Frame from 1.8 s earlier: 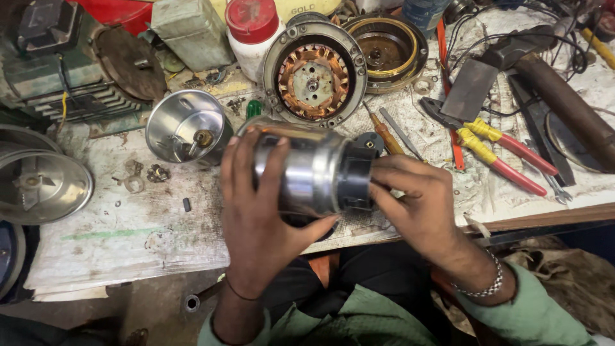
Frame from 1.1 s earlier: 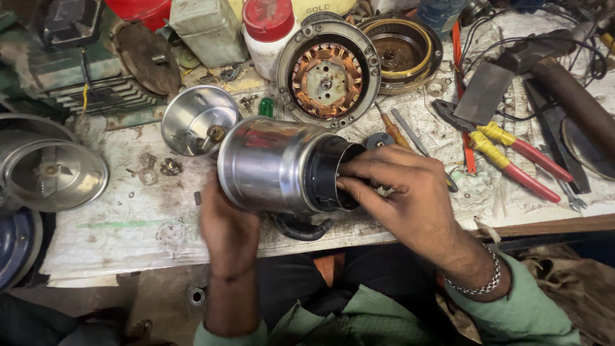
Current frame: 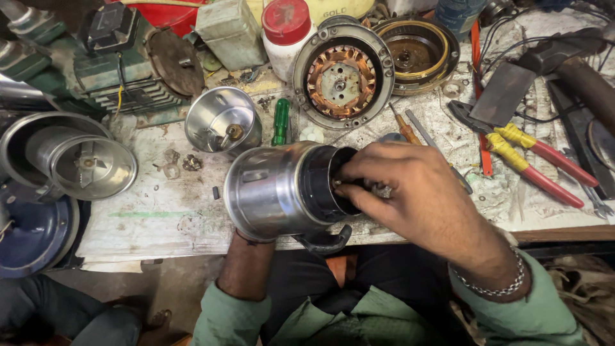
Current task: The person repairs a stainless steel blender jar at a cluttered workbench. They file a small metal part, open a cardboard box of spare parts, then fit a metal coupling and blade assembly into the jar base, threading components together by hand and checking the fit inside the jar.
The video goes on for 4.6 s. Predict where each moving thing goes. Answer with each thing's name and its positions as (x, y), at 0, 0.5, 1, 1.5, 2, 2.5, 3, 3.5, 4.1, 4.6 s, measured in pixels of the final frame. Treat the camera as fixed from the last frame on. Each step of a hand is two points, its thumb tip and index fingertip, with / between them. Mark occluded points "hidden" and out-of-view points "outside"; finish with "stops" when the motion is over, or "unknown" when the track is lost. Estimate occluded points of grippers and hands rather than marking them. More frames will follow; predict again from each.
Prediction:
stainless steel blender jar: (288, 192) (291, 193) (290, 194) (293, 193) (314, 191) (344, 197) (347, 199) (352, 200) (352, 196) (347, 195)
left hand: (273, 157)/(291, 137) (277, 158)/(295, 138) (277, 160)/(297, 140) (279, 161)/(300, 141) (299, 171)/(316, 152) (330, 205)/(346, 187) (336, 209)/(346, 192) (339, 208)/(349, 193) (342, 205)/(352, 188) (259, 182)/(262, 170)
right hand: (349, 195)/(347, 177) (355, 192)/(355, 179) (354, 192)/(357, 179) (357, 195)/(357, 178) (385, 191)/(383, 179) (404, 198)/(399, 195) (403, 198)/(396, 192) stops

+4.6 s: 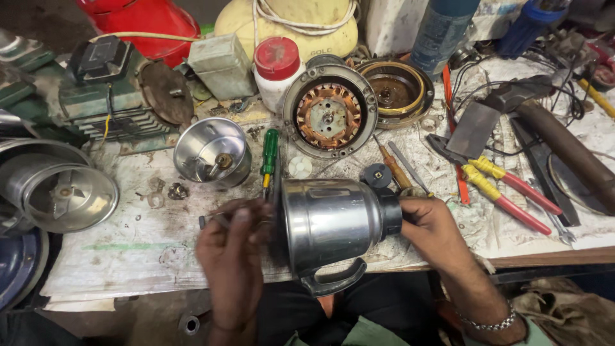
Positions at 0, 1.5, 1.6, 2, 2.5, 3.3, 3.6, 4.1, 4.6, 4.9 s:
metal blade assembly with shaft: (240, 223) (392, 226) (394, 228) (397, 234) (392, 233) (379, 234) (372, 227) (372, 224) (388, 238) (283, 240)
small metal washer: hidden (426, 222) (429, 228) (431, 234) hidden hidden hidden hidden hidden hidden
left hand: (248, 212)/(251, 200) (406, 248)/(395, 187) (409, 252)/(397, 189) (412, 257)/(403, 202) (412, 251)/(415, 205) (395, 249)/(398, 221) (379, 243)/(389, 210) (379, 239)/(388, 204) (392, 260)/(394, 208) (291, 261)/(283, 224)
right hand: (388, 221)/(381, 216) (437, 235)/(440, 213) (440, 241)/(442, 218) (437, 252)/(436, 222) (428, 258)/(425, 232) (446, 228)/(449, 206) (429, 226)/(420, 211) (426, 233)/(420, 204) (422, 243)/(420, 222) (381, 269)/(377, 186)

